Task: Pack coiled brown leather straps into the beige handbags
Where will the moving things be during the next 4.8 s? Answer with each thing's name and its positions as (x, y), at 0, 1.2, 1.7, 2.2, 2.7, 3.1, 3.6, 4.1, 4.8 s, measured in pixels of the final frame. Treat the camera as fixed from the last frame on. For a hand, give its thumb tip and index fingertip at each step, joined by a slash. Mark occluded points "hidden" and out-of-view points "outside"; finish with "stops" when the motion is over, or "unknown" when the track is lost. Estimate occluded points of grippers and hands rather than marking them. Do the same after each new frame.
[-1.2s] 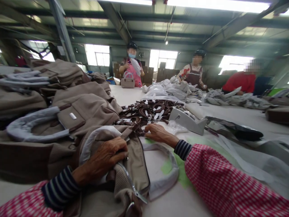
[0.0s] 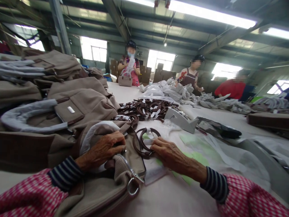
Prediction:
coiled brown leather strap: (146, 142) (151, 136) (151, 140) (149, 140) (149, 137) (149, 135) (152, 131) (150, 132) (150, 131)
beige handbag with wrapped handles: (111, 175) (127, 164) stops
left hand: (126, 145)/(122, 151) (155, 118)/(151, 122) (154, 124)/(152, 128) (152, 122)/(148, 128) (153, 123)/(147, 127) (151, 121)/(147, 126) (151, 128)/(151, 124) (152, 126)/(150, 124) (147, 120)/(146, 123)
right hand: (155, 153)/(152, 155) (150, 124)/(147, 123) (153, 126)/(151, 124) (160, 119)/(159, 117) (175, 115)/(174, 114) (176, 128)/(179, 132) (155, 121)/(153, 125) (153, 124)/(152, 121) (153, 128)/(146, 116)

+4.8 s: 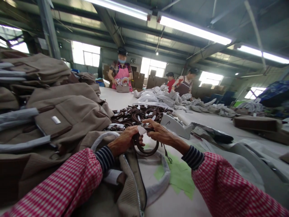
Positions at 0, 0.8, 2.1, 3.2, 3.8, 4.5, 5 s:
coiled brown leather strap: (147, 141) (142, 138) (141, 141) (141, 141) (143, 143) (143, 145) (140, 144)
left hand: (144, 129)/(143, 132) (142, 122)/(137, 130) (144, 124)/(139, 132) (141, 123)/(137, 131) (145, 126)/(139, 132) (145, 128)/(141, 133) unknown
right hand: (150, 137)/(142, 125) (144, 138)/(143, 134) (142, 139)/(142, 135) (143, 147)/(141, 141) (147, 134)/(144, 132) (140, 132)/(141, 136) (140, 122)/(142, 127)

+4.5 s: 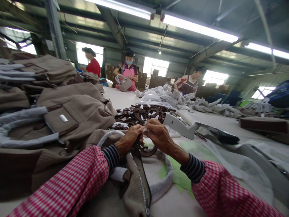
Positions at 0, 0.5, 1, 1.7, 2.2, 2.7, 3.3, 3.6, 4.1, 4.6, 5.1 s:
coiled brown leather strap: (147, 143) (138, 143) (145, 146) (150, 152) (150, 148) (158, 149) (153, 132) (164, 134) stops
right hand: (144, 130)/(145, 135) (144, 121)/(146, 126) (148, 117)/(151, 121) (141, 122)/(146, 128) (158, 129)/(157, 132) (162, 144)/(160, 144) (157, 124)/(156, 125) (171, 133)/(167, 133) (166, 149)/(167, 154) (172, 141)/(170, 141) (185, 129)/(183, 127)

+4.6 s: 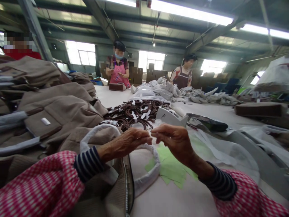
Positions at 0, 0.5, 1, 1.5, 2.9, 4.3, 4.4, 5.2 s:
beige handbag with wrapped handles: (113, 178) (113, 178) (113, 178) (113, 178) (113, 178) (83, 193) (83, 196) (85, 204)
left hand: (153, 139)/(151, 148) (143, 134)/(139, 143) (160, 126)/(154, 133) (150, 128)/(150, 129) (149, 127)/(142, 129) (103, 158)/(97, 162) (101, 161)/(100, 161) (107, 164)/(105, 168)
right hand: (152, 135)/(151, 135) (170, 121)/(169, 119) (157, 128)/(154, 130) (158, 127)/(157, 129) (146, 132)/(143, 129) (125, 154)/(125, 156) (126, 154)/(125, 156) (125, 154)/(127, 159)

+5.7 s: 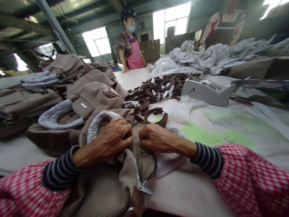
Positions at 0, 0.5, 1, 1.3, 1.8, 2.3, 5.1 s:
thin plastic tag fastener: hidden (159, 156) (158, 158) (160, 160) (159, 162) (160, 162) hidden
left hand: (132, 137)/(128, 139) (131, 136)/(127, 140) (130, 136)/(126, 140) (129, 138)/(129, 139) stops
right hand: (145, 143)/(149, 145) (145, 144)/(148, 145) (144, 144)/(147, 147) (145, 146)/(147, 148) (144, 147)/(148, 148) (144, 149)/(148, 149) (134, 144)/(139, 145)

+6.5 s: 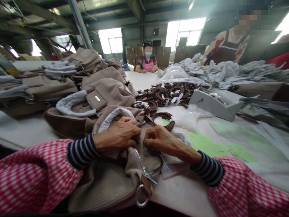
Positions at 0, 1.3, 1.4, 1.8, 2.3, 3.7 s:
beige handbag with wrapped handles: (124, 163) (126, 164) (126, 164) (126, 165) (125, 167) (133, 142)
thin plastic tag fastener: (160, 156) (169, 161) (169, 161) (168, 162) (160, 160) hidden
left hand: (134, 141)/(135, 141) (140, 136)/(141, 135) (140, 136)/(141, 135) (141, 135)/(140, 135) (140, 137)/(141, 135) (147, 131)/(143, 135)
right hand: (148, 144)/(150, 146) (151, 148)/(153, 151) (151, 148)/(152, 151) (149, 148)/(152, 149) (142, 144)/(146, 145) (156, 134)/(149, 133)

